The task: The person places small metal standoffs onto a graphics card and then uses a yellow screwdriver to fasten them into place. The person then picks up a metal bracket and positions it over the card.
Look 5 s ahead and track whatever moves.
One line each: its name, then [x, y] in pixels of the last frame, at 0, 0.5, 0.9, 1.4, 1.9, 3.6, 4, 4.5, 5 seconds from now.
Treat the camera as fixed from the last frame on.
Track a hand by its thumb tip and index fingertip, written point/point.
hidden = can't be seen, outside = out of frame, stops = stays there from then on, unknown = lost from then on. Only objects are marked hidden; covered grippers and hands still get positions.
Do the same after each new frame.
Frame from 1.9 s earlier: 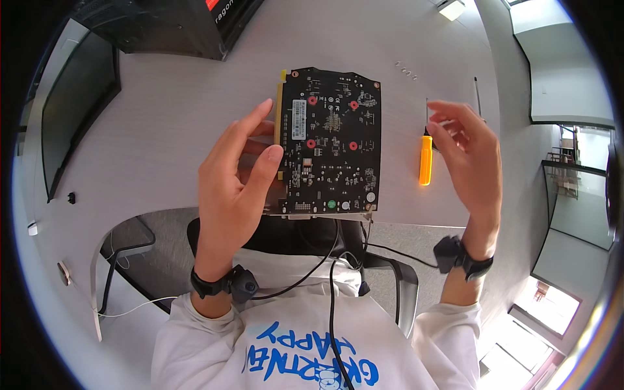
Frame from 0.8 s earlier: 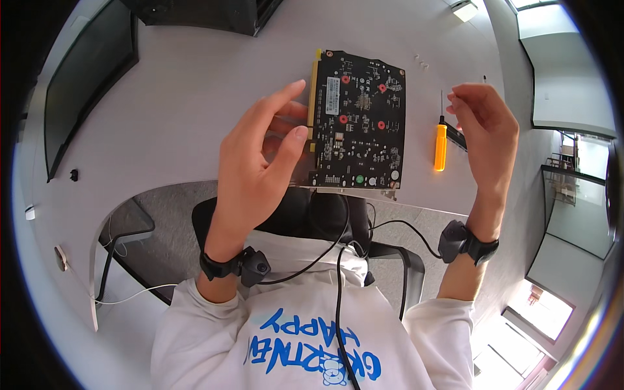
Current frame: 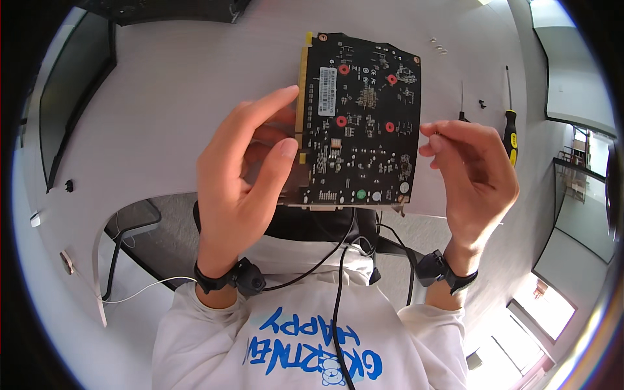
small silver spring screw: [427, 136] [411, 126] [410, 124] [402, 126] [398, 124] hidden hidden hidden [389, 129]
left hand: [288, 139]/[290, 94] [282, 151]/[285, 94] [293, 155]/[289, 91] [298, 153]/[297, 89] [304, 155]/[300, 88] [313, 185]/[279, 115] [302, 193]/[263, 120] [312, 190]/[275, 115] [303, 167]/[287, 89]
right hand: [436, 137]/[439, 128] [422, 145]/[423, 132] [425, 141]/[423, 129] [421, 139]/[417, 125] [413, 138]/[410, 123] [390, 185]/[391, 151] [389, 188]/[388, 147] [385, 163]/[395, 146] [395, 146]/[399, 130]

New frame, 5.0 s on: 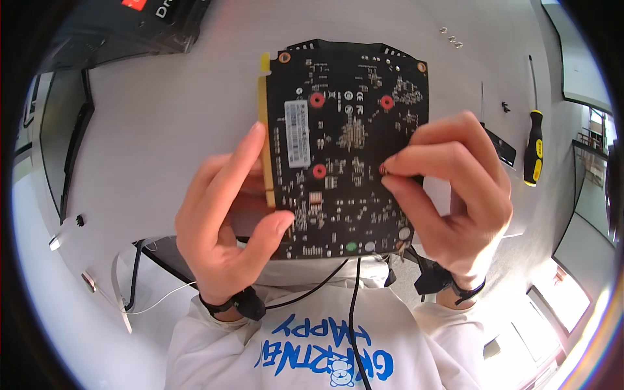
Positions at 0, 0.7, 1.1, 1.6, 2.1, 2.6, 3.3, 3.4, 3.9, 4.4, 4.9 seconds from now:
small silver spring screw: [457, 45] [457, 45] [457, 45] [457, 45] [458, 42] hidden hidden hidden hidden hidden [332, 160]
left hand: [287, 212]/[255, 129] [294, 191]/[273, 118] [296, 185]/[280, 120] [294, 183]/[288, 123] [295, 186]/[292, 128] [262, 195]/[247, 137] [325, 313]/[317, 330] [325, 307]/[317, 323] [300, 224]/[300, 220] [287, 174]/[301, 160] [292, 167]/[305, 152]
right hand: [397, 176]/[398, 166] [481, 163]/[492, 141] [450, 178]/[480, 161] [488, 156]/[508, 136] [465, 49]/[466, 39] [503, 148]/[504, 138] [319, 321]/[316, 310] [325, 317]/[315, 300] [379, 285]/[361, 216] [425, 270]/[416, 230] [429, 265]/[416, 233]

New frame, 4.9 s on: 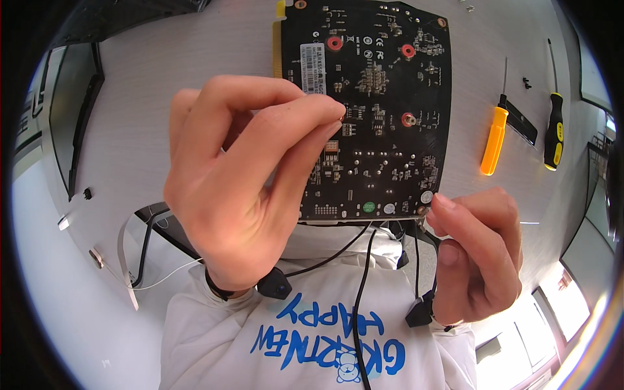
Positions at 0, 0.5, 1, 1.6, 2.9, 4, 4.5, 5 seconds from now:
small silver spring screw: [470, 9] [470, 9] [470, 9] [470, 9] [496, 76] [429, 47] [418, 53] [416, 55]
left hand: [300, 124]/[313, 104] [298, 121]/[317, 97] [287, 132]/[312, 110] [281, 131]/[297, 114] [252, 105]/[260, 93] stops
right hand: [446, 240]/[435, 199] [450, 240]/[439, 233] [455, 242]/[443, 231] [496, 218]/[503, 200] [496, 83]/[511, 79] [453, 56]/[434, 35] [442, 52]/[433, 44] [437, 55]/[429, 47]

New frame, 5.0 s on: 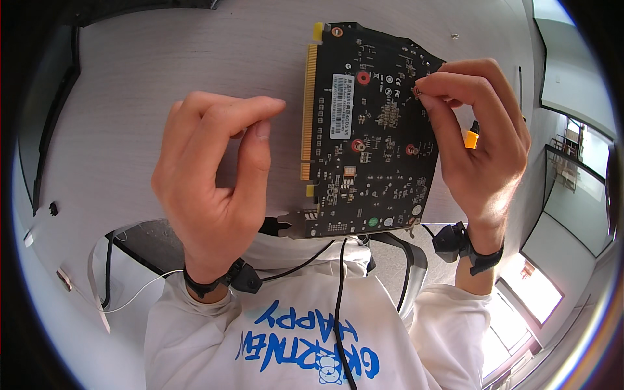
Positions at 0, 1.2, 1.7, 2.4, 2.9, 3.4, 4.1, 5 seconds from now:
small silver spring screw: [417, 90] [418, 103] stops
small silver spring screw: [454, 36] [454, 36] [454, 36] [497, 95] [461, 89] [405, 85] [381, 84] [382, 85]
left hand: [255, 124]/[270, 112] [254, 129]/[267, 115] [255, 132]/[270, 115] [241, 148]/[256, 126] [248, 143]/[264, 123] [263, 136]/[284, 120] [256, 144]/[285, 125] [253, 149]/[285, 131]
right hand: [432, 90]/[429, 84] [466, 101]/[461, 82] [464, 45]/[463, 36] [496, 113]/[499, 99] [490, 108]/[478, 70] [429, 94]/[421, 79] [400, 90]/[393, 76] [394, 90]/[388, 77]

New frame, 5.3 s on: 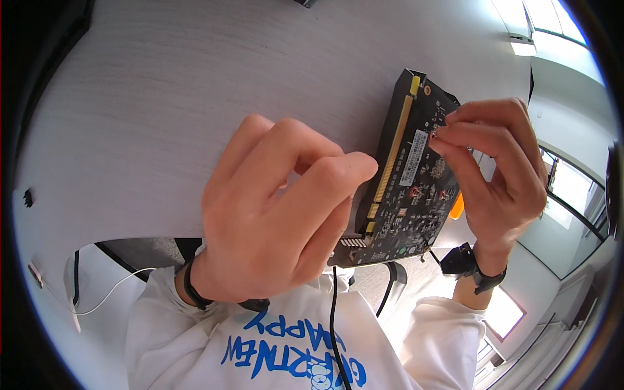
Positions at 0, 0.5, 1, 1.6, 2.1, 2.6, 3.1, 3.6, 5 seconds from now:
yellow screwdriver: [458, 205] [458, 205] [458, 205] [458, 205] [483, 191] [510, 258] [499, 238] [497, 238] [457, 273]
left hand: [310, 172]/[362, 165] [305, 178]/[352, 168] [309, 169]/[355, 160] [345, 154]/[356, 143] [363, 144]/[364, 126] [371, 140]/[367, 129] [390, 158]/[370, 136] [389, 161]/[371, 137] [383, 159]/[364, 139]
right hand: [441, 142]/[448, 136] [432, 147]/[439, 137] [441, 154]/[456, 130] [433, 215]/[469, 182] [471, 193]/[473, 178] [529, 239]/[521, 218] [517, 211]/[506, 193] [511, 211]/[502, 197] [429, 245]/[451, 243]

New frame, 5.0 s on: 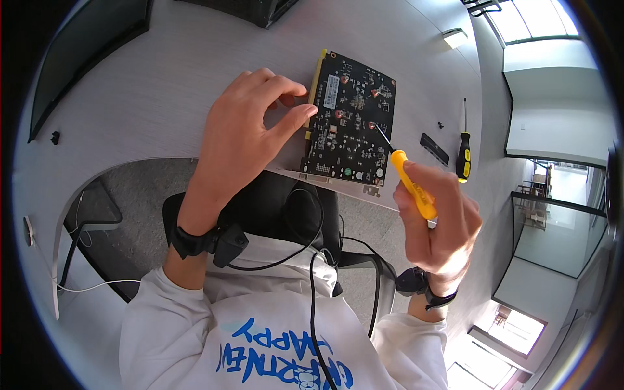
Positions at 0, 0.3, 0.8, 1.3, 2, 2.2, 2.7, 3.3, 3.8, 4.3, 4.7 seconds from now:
yellow screwdriver: [408, 175] [430, 155] [433, 121] [432, 118] [427, 126] [428, 133] [418, 115] [428, 114] [418, 126] [422, 119] [421, 122]
left hand: [312, 108]/[296, 99] [310, 108]/[297, 98] [305, 108]/[296, 93] [322, 110]/[314, 71] [336, 137]/[338, 86] [338, 139]/[337, 87] [337, 135]/[338, 83] [339, 133]/[340, 84] [340, 136]/[335, 88] stops
right hand: [386, 192]/[404, 172] [431, 161]/[433, 152] [435, 100]/[435, 97] [436, 126]/[438, 118] [438, 131]/[456, 129] [440, 144]/[451, 136] [427, 123]/[431, 103] [436, 121]/[448, 104] [417, 123]/[428, 117] [404, 111]/[426, 106] [398, 113]/[417, 83]

